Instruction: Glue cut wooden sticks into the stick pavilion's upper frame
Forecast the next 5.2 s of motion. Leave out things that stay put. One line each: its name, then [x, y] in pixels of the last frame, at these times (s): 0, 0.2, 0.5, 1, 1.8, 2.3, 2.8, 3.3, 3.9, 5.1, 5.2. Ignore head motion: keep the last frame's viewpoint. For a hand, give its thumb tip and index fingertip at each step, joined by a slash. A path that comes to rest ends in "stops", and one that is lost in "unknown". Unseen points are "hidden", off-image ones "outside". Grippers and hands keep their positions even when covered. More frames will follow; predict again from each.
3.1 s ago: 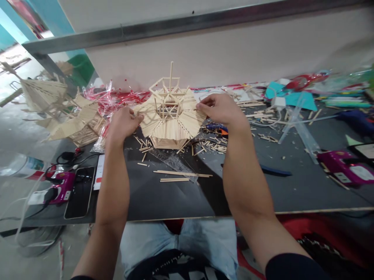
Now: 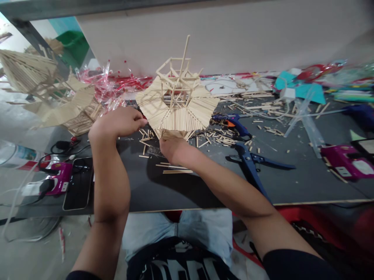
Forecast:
clear plastic stencil ruler: [155, 151] [156, 151] [164, 148] [189, 92] [190, 93] [190, 91] [191, 90] [168, 149] [161, 184] [163, 194] [173, 192]
long wooden stick: [169, 164] [169, 164] [169, 164] [169, 164] [169, 164] [169, 164] [169, 164] [171, 163] [173, 163] [199, 157] [189, 150]
left hand: [146, 123]/[139, 130] [146, 122]/[140, 129] [156, 110]/[153, 121] [173, 96]/[172, 98] [173, 95]/[172, 99] [175, 95]/[174, 99] [175, 95]/[173, 99] [151, 69]/[157, 84] [167, 140]/[164, 144] [164, 139]/[164, 144] [162, 139]/[162, 143]
right hand: [167, 156]/[161, 146] [170, 155]/[164, 151] [187, 151]/[178, 147] [209, 103]/[195, 89] [206, 91]/[201, 92] [207, 89]/[200, 91] [208, 89]/[201, 90] [192, 117]/[184, 132] [177, 166]/[179, 164] [221, 149]/[218, 147] [211, 147]/[209, 143]

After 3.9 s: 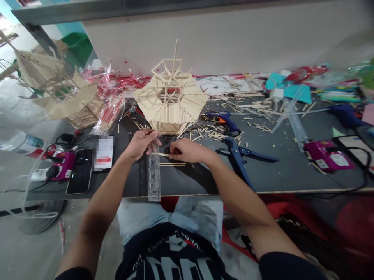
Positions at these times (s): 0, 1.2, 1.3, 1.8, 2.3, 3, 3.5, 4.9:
clear plastic stencil ruler: [154, 171] [155, 177] [163, 175] [163, 149] stops
long wooden stick: [167, 155] [185, 143] [178, 139] [161, 134] [155, 135] [160, 137] stops
left hand: [161, 132]/[159, 137] [157, 130]/[158, 135] [155, 130]/[156, 134] [138, 121]/[141, 121] [140, 120]/[142, 122] [147, 124]/[147, 125] stops
right hand: [171, 158]/[173, 156] [203, 137]/[202, 136] [196, 135]/[196, 134] [170, 142]/[171, 140] [168, 148]/[167, 148] [172, 149]/[174, 151] stops

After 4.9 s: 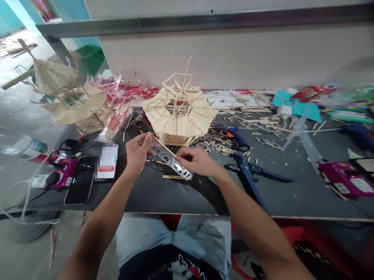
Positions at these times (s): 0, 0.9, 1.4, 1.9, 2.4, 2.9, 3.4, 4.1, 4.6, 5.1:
clear plastic stencil ruler: [170, 159] [170, 159] [183, 164] [178, 162] [173, 157] [180, 164] [179, 165] [179, 164] [183, 162] [187, 172]
long wooden stick: [167, 149] [167, 150] [169, 146] [168, 145] [169, 146] [171, 145] [171, 144] [171, 144] [172, 145] [175, 142]
left hand: [154, 134]/[154, 135] [155, 134]/[154, 136] [164, 138]/[163, 141] [165, 139]/[165, 140] [166, 139]/[166, 142] [168, 140]/[169, 142] [168, 140]/[169, 143] [169, 139]/[169, 142] [170, 139]/[169, 141] [165, 140]/[160, 133]
right hand: [178, 160]/[179, 164] [178, 161]/[180, 165] [172, 152]/[173, 156] [170, 150]/[170, 152] [171, 149]/[171, 153] [174, 150]/[174, 152] [174, 149]/[174, 152] [174, 149]/[174, 152] [174, 149]/[176, 153] [184, 148]/[184, 151]

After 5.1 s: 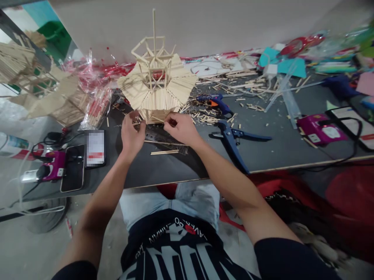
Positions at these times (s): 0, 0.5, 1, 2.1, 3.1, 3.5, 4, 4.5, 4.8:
long wooden stick: [157, 121] [161, 128] [159, 130] [171, 127] [188, 112] [190, 116] [185, 111] [189, 118] [188, 117]
blue cutting pliers: [231, 138] [231, 138] [231, 138] [231, 138] [230, 142] [205, 143] [180, 143] [178, 142] [177, 142]
left hand: [146, 120]/[141, 115] [156, 133]/[158, 131] [150, 134]/[156, 132] [151, 131]/[156, 131] [160, 134]/[161, 135] [162, 135]/[164, 135] [161, 135]/[163, 135] [163, 137]/[163, 137] [164, 137]/[163, 138]
right hand: [166, 126]/[166, 128] [166, 135]/[165, 137] [163, 133]/[163, 136] [179, 132]/[174, 129] [237, 152]/[243, 141] [209, 152]/[208, 151] [183, 150]/[181, 154] [180, 150]/[178, 153] [180, 151]/[177, 153]

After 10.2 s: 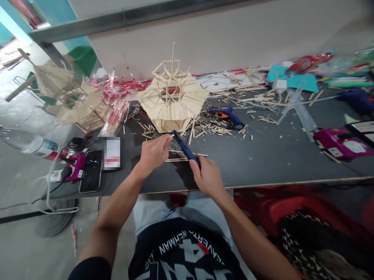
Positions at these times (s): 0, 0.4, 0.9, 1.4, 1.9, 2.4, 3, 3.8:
blue cutting pliers: [186, 149] [214, 151] [241, 149] [245, 121] stops
short wooden stick piece: [172, 136] [174, 128] [177, 82] [179, 80] [174, 80] [175, 77] [173, 79] [172, 81]
left hand: [170, 140]/[171, 140] [164, 133]/[174, 130] [174, 83]/[172, 83] [179, 81]/[176, 83] [177, 82]/[176, 82] [175, 82]/[172, 78] [170, 84]/[167, 82] [168, 84]/[168, 82]
right hand: [191, 160]/[192, 162] [218, 161]/[216, 158] [238, 157]/[258, 148] [215, 99]/[213, 92] [179, 82]/[176, 81] [181, 79]/[176, 77] [181, 79]/[176, 79] [176, 83]/[176, 81]

